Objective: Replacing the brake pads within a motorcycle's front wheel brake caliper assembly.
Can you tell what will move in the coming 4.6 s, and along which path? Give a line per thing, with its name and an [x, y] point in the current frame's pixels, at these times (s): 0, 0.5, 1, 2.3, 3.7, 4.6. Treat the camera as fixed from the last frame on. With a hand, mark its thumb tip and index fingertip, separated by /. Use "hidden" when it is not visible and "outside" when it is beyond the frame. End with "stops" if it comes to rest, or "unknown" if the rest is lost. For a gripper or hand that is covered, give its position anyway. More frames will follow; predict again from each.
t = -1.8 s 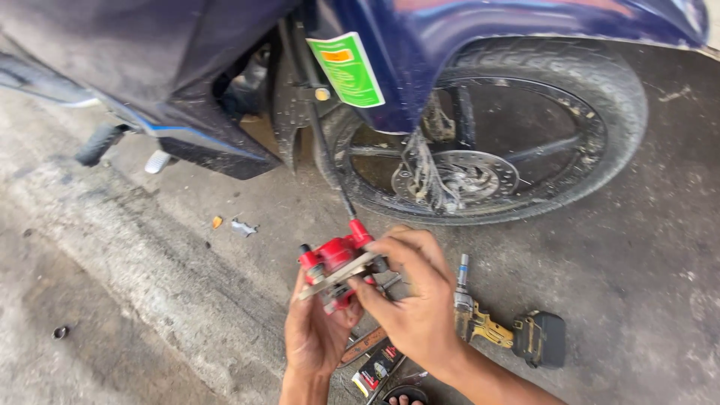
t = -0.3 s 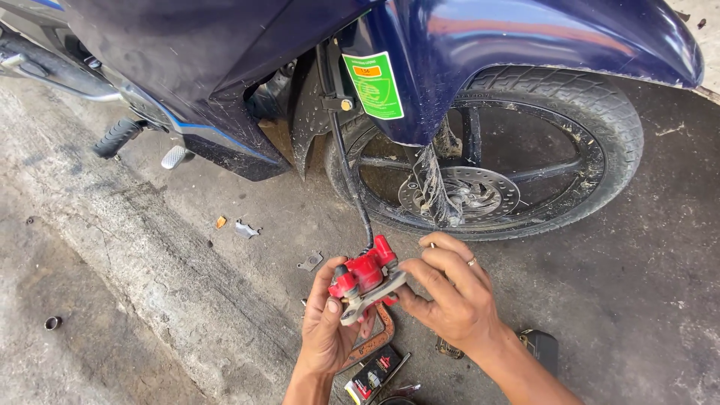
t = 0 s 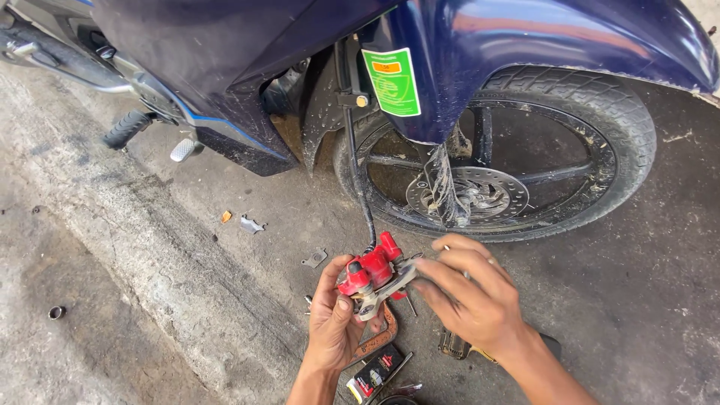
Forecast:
red brake caliper with metal bracket: [375, 276] [372, 281] [373, 284] [379, 265] [391, 270] [399, 276]
brake pad with gold backing: hidden hidden hidden [443, 266] [392, 296] [399, 304]
left hand: [345, 303]/[352, 261] [341, 308]/[348, 264] [341, 309]/[348, 265] [355, 292]/[349, 253] [370, 297]/[362, 258] [382, 305]/[372, 267]
right hand: [418, 283]/[420, 263] [377, 325]/[377, 306] [382, 323]/[375, 303] [459, 278]/[446, 246] [422, 300]/[424, 274] [414, 309]/[421, 272]

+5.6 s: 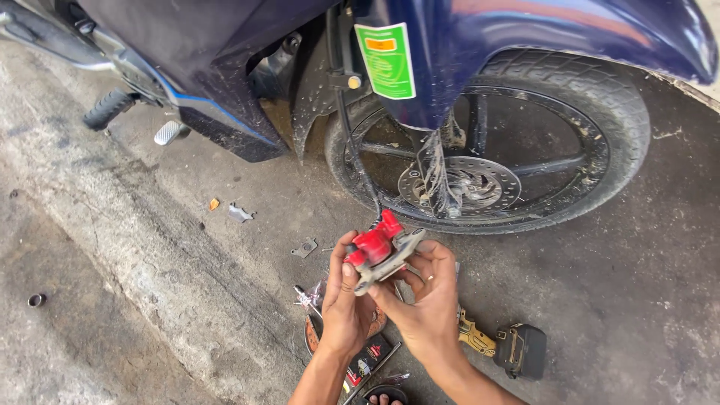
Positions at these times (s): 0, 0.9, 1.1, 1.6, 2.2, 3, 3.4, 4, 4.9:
red brake caliper with metal bracket: [379, 253] [362, 252] [363, 255] [375, 258] [389, 274] [366, 275] [359, 274] [382, 272] [397, 269]
brake pad with gold backing: [389, 271] [369, 270] [366, 279] [389, 283] [387, 299] hidden hidden hidden [388, 292]
left hand: [347, 267]/[356, 235] [337, 266]/[343, 235] [342, 269]/[344, 231] [341, 272]/[344, 235] [370, 291]/[351, 246] [332, 286]/[335, 241] [321, 276]/[343, 244] [353, 286]/[347, 243] [403, 302]/[362, 251]
right hand: [369, 291]/[414, 247] [392, 282]/[399, 253] [393, 287]/[396, 262] [389, 292]/[400, 263] [404, 291]/[411, 262] [376, 304]/[394, 238] [370, 308]/[400, 238] [390, 286]/[398, 241] [417, 284]/[416, 221]

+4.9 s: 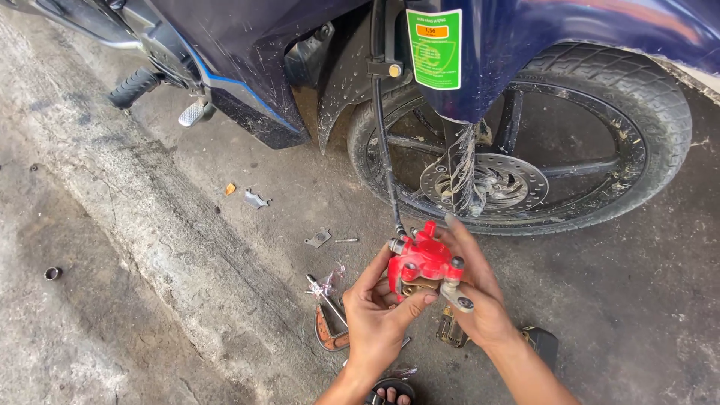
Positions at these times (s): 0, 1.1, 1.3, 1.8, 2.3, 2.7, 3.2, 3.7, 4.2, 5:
red brake caliper with metal bracket: [428, 266] [450, 243] [459, 240] [477, 243] [463, 245] [483, 220] [496, 218] [492, 217] [467, 213] [464, 218]
brake pad with gold backing: [417, 288] [452, 267] [463, 266] [477, 251] [491, 236] [503, 223] [510, 222] [505, 217] [551, 263] [477, 310]
brake pad with gold backing: hidden hidden hidden hidden hidden hidden [657, 236] [639, 234] [587, 223] [583, 230]
left hand: [432, 299]/[391, 246] [452, 268]/[417, 216] [450, 272]/[427, 218] [470, 265]/[445, 206] [490, 236]/[445, 225] [469, 181]/[463, 185] [477, 178]/[477, 187] [470, 183]/[467, 184] [458, 175]/[478, 189] [457, 175]/[479, 192]
right hand: [449, 281]/[447, 219] [469, 269]/[449, 254] [478, 275]/[480, 274] [499, 278]/[497, 240] [466, 283]/[482, 243] [508, 250]/[547, 220] [518, 256]/[547, 228] [515, 251]/[527, 250] [551, 270]/[565, 263] [480, 243]/[469, 252]

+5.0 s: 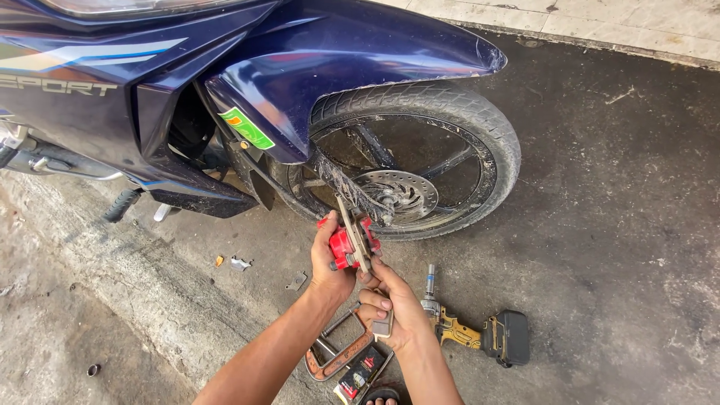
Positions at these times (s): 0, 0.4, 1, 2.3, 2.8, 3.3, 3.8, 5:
red brake caliper with metal bracket: [352, 243] [345, 245] [342, 254] [337, 265] [311, 296] [317, 284] [331, 234] [339, 218]
brake pad with gold backing: [361, 240] [353, 245] [352, 257] [417, 360] stops
left hand: [332, 212]/[360, 218] [331, 211]/[352, 218] [335, 222]/[350, 227] [322, 226]/[342, 232] [277, 246]/[325, 237] [329, 317]/[301, 247] [340, 252]/[331, 215] [360, 233]/[344, 219]
right hand: [375, 260]/[367, 270] [367, 269]/[358, 274] [348, 283]/[360, 256] [376, 279]/[374, 268] [314, 233]/[292, 268] [327, 206]/[317, 252] [398, 227]/[395, 221] [377, 248]/[382, 245]

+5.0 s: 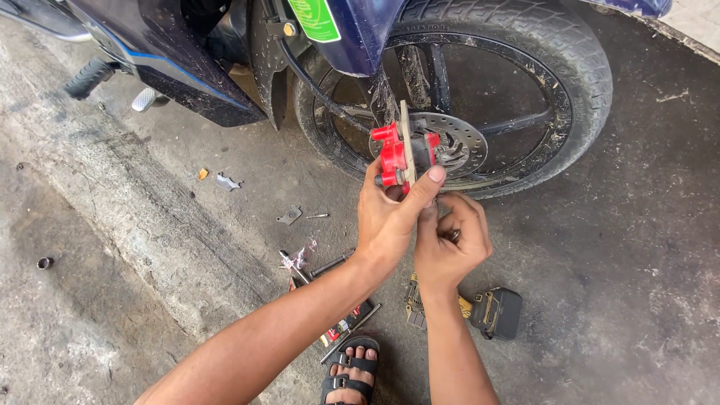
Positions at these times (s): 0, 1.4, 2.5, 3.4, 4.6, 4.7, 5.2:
red brake caliper with metal bracket: [403, 153] [410, 159] [397, 205] [395, 198] [392, 196] [393, 196] [394, 190]
left hand: [441, 176]/[397, 157] [451, 185]/[399, 158] [421, 262]/[382, 190] [419, 257]/[387, 191] [410, 255]/[380, 196] [411, 256]/[382, 196] [416, 249]/[384, 190]
right hand: [435, 198]/[443, 196] [439, 184]/[425, 190] [406, 217]/[403, 222] [392, 224]/[402, 217] [401, 214]/[401, 218] [403, 213]/[404, 217] [401, 223]/[406, 223]

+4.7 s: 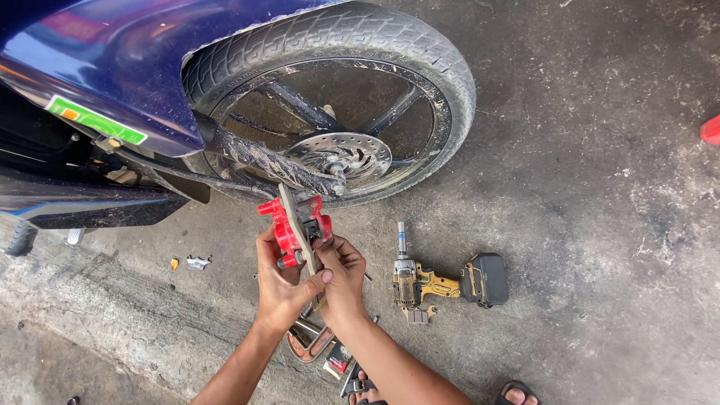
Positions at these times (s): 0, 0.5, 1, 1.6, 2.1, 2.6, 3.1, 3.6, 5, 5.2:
brake pad with gold backing: hidden [318, 302] [328, 301] [327, 299] [324, 283] hidden hidden hidden hidden hidden
left hand: [333, 277]/[288, 229] [330, 270]/[284, 225] [333, 270]/[286, 225] [332, 272]/[286, 224] [333, 273]/[286, 223] [331, 274]/[285, 224] [331, 274]/[285, 223] [335, 278]/[289, 225] [309, 225]/[275, 208] [314, 233]/[274, 213]
right hand: [311, 238]/[313, 241] [316, 247]/[321, 244] [322, 245]/[327, 239] [315, 242]/[320, 240] [308, 233]/[322, 218] [308, 236]/[324, 213] [309, 231]/[321, 214] [312, 229]/[323, 216] [313, 243]/[329, 223] [314, 242]/[329, 226]

